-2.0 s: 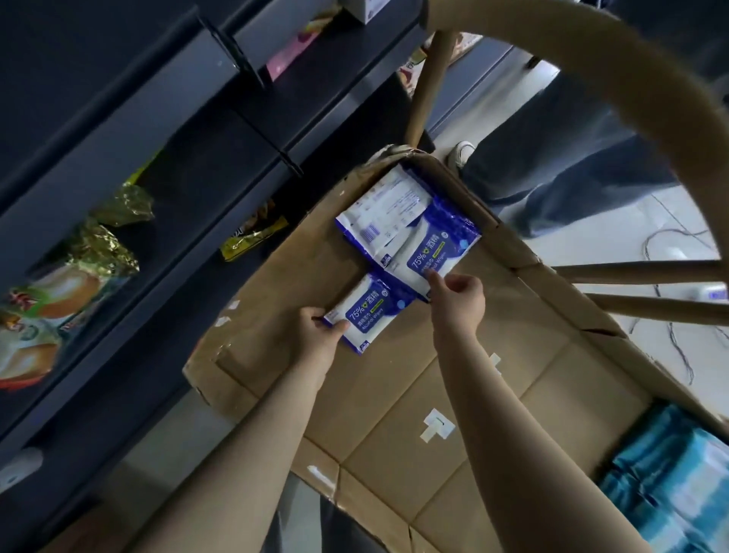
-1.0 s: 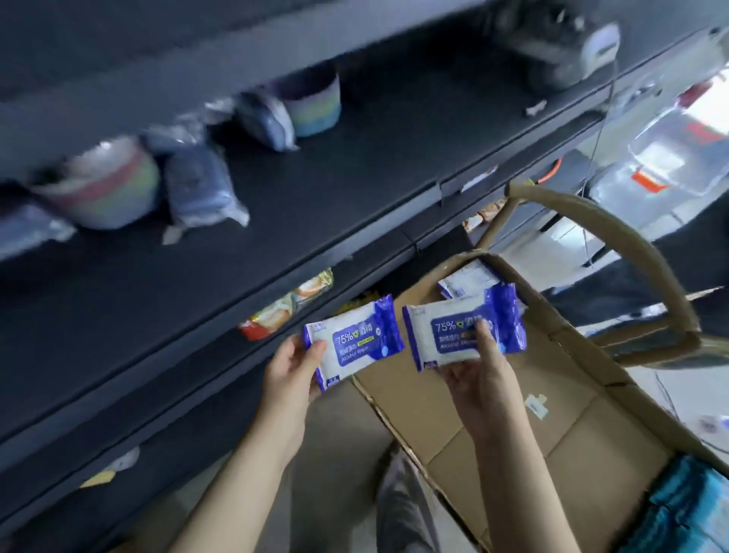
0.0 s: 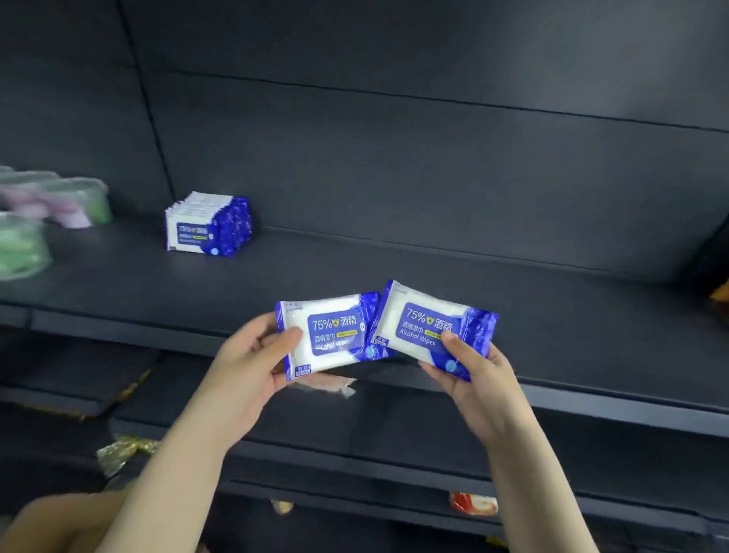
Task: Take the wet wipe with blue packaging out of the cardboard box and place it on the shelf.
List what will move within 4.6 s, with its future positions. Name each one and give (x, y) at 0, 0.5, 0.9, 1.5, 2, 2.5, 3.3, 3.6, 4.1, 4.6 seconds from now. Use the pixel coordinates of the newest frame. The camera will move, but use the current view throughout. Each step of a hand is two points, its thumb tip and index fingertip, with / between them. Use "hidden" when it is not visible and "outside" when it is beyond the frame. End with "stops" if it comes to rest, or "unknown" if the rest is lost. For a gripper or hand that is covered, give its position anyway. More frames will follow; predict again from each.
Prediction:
blue and white wet wipe pack: (330, 333) (207, 273) (187, 246) (181, 228) hidden hidden hidden hidden hidden hidden
blue and white wet wipe pack: (433, 328) (294, 274) (243, 259) (190, 241) stops
left hand: (296, 331)/(301, 317) (172, 269)/(175, 260) (160, 238)/(155, 231) (144, 212)/(154, 216) (170, 244)/(155, 214) (159, 242)/(137, 214) (446, 365)/(444, 347) (544, 488)/(542, 475) outside outside
right hand: (444, 336)/(438, 327) (297, 274)/(305, 264) (244, 259)/(253, 251) (195, 237)/(219, 225) (204, 247)/(221, 230) (222, 239)/(238, 232) (613, 428)/(613, 411) outside outside outside

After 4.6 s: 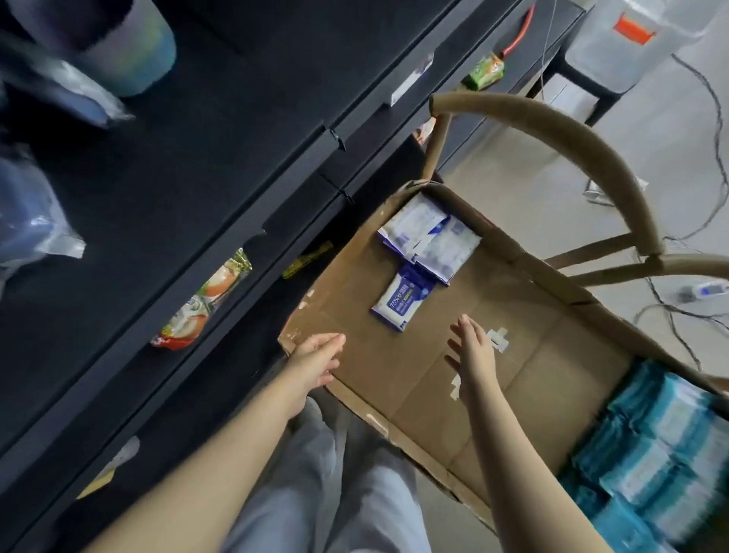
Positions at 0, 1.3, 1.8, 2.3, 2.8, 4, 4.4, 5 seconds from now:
blue and white wet wipe pack: (402, 296) (404, 298) (322, 368) outside hidden hidden hidden hidden
blue and white wet wipe pack: (447, 249) (456, 255) (412, 346) outside hidden hidden hidden hidden
left hand: (342, 336)/(343, 336) (388, 295)/(386, 298) (292, 377)/(296, 374) unknown
right hand: (462, 317)/(461, 317) (463, 267)/(463, 265) (394, 343)/(402, 323) outside unknown

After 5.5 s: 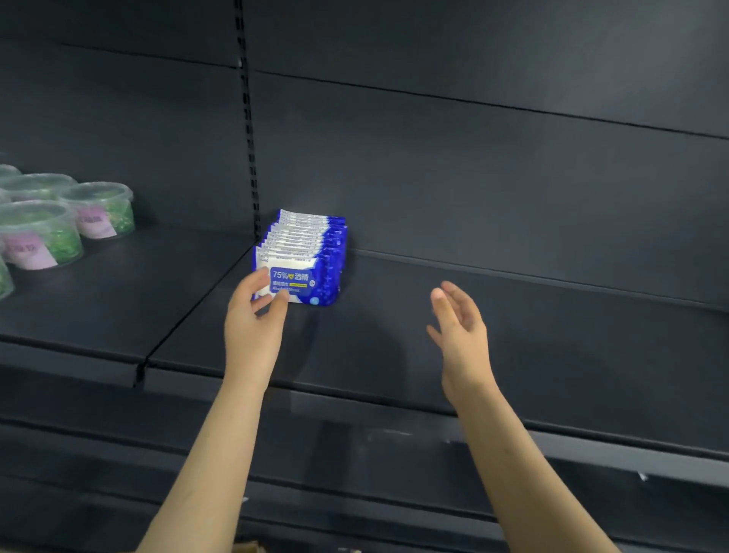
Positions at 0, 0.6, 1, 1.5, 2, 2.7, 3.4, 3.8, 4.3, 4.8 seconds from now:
blue and white wet wipe pack: outside outside outside outside outside outside outside outside outside (569, 467)
blue and white wet wipe pack: outside outside outside outside outside outside outside outside outside (671, 455)
left hand: (282, 291)/(271, 268) outside outside outside outside outside outside outside (627, 543)/(644, 528) (551, 467)/(528, 426)
right hand: (434, 293)/(439, 282) outside outside outside outside outside outside outside outside (690, 449)/(648, 424)

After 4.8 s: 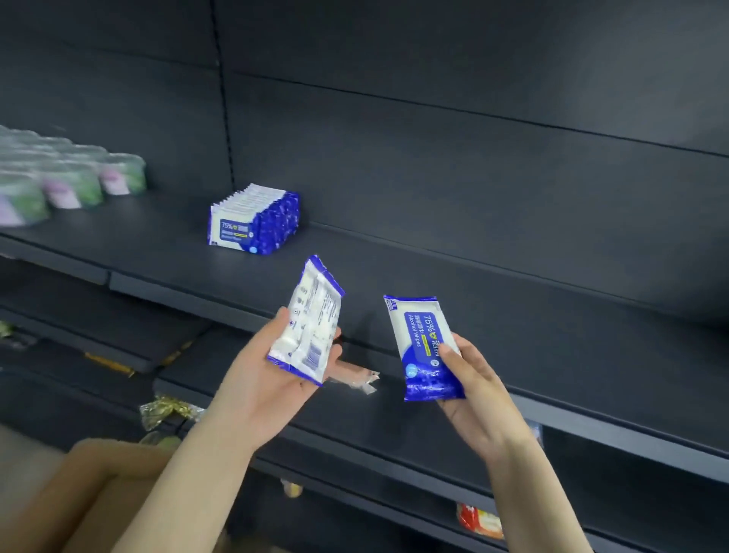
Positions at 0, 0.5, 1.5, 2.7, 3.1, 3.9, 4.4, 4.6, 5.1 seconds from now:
blue and white wet wipe pack: (308, 319) (229, 268) (221, 227) hidden hidden hidden hidden hidden hidden
blue and white wet wipe pack: (424, 348) (317, 287) (256, 246) (220, 231) stops
left hand: (291, 315)/(317, 311) (228, 296)/(234, 244) (207, 229)/(206, 210) (192, 228)/(186, 207) (228, 232)/(228, 217) outside/(613, 550) outside outside outside
right hand: (441, 347)/(430, 334) (327, 275)/(330, 277) (264, 244)/(266, 239) (247, 237)/(261, 227) (335, 247)/(339, 240) outside outside outside outside

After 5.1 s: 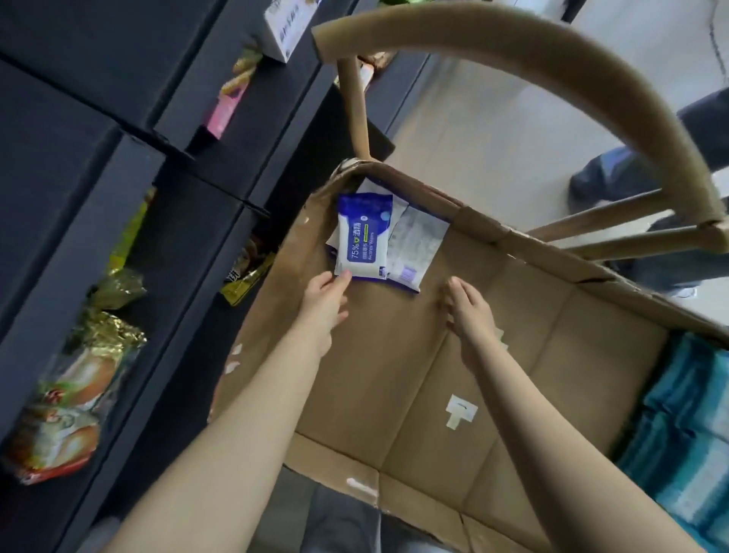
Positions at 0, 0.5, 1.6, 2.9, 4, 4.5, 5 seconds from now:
blue and white wet wipe pack: (363, 236) (353, 250) hidden hidden hidden hidden hidden
right hand: (448, 274)/(447, 277) (422, 251)/(425, 252) unknown

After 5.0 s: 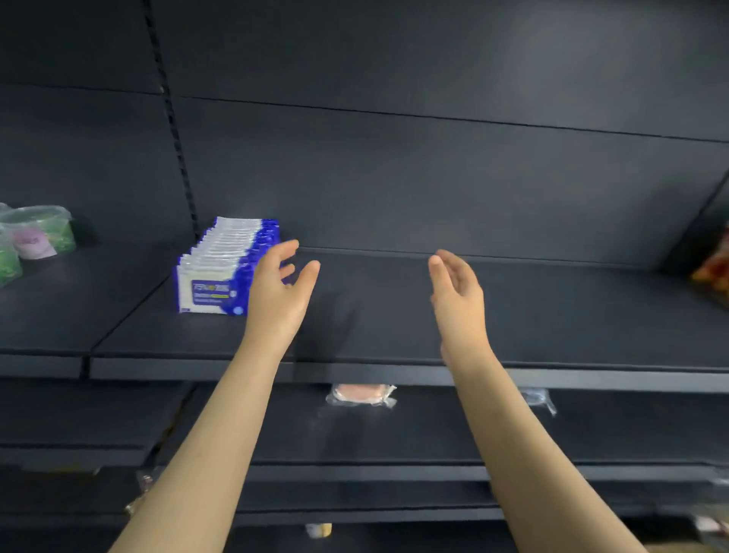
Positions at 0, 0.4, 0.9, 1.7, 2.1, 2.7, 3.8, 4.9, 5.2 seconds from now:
blue and white wet wipe pack: outside outside outside outside outside outside (533, 405) (292, 310) (298, 299)
blue and white wet wipe pack: hidden hidden hidden hidden hidden outside (437, 409) (188, 317) (202, 303)
left hand: (311, 261)/(297, 240) (630, 365)/(600, 337) outside outside outside outside (443, 398)/(440, 388) (168, 315)/(155, 304) (182, 306)/(166, 301)
right hand: (434, 259)/(434, 250) outside outside outside outside outside (537, 397)/(519, 387) (306, 312)/(310, 300) (312, 303)/(319, 292)

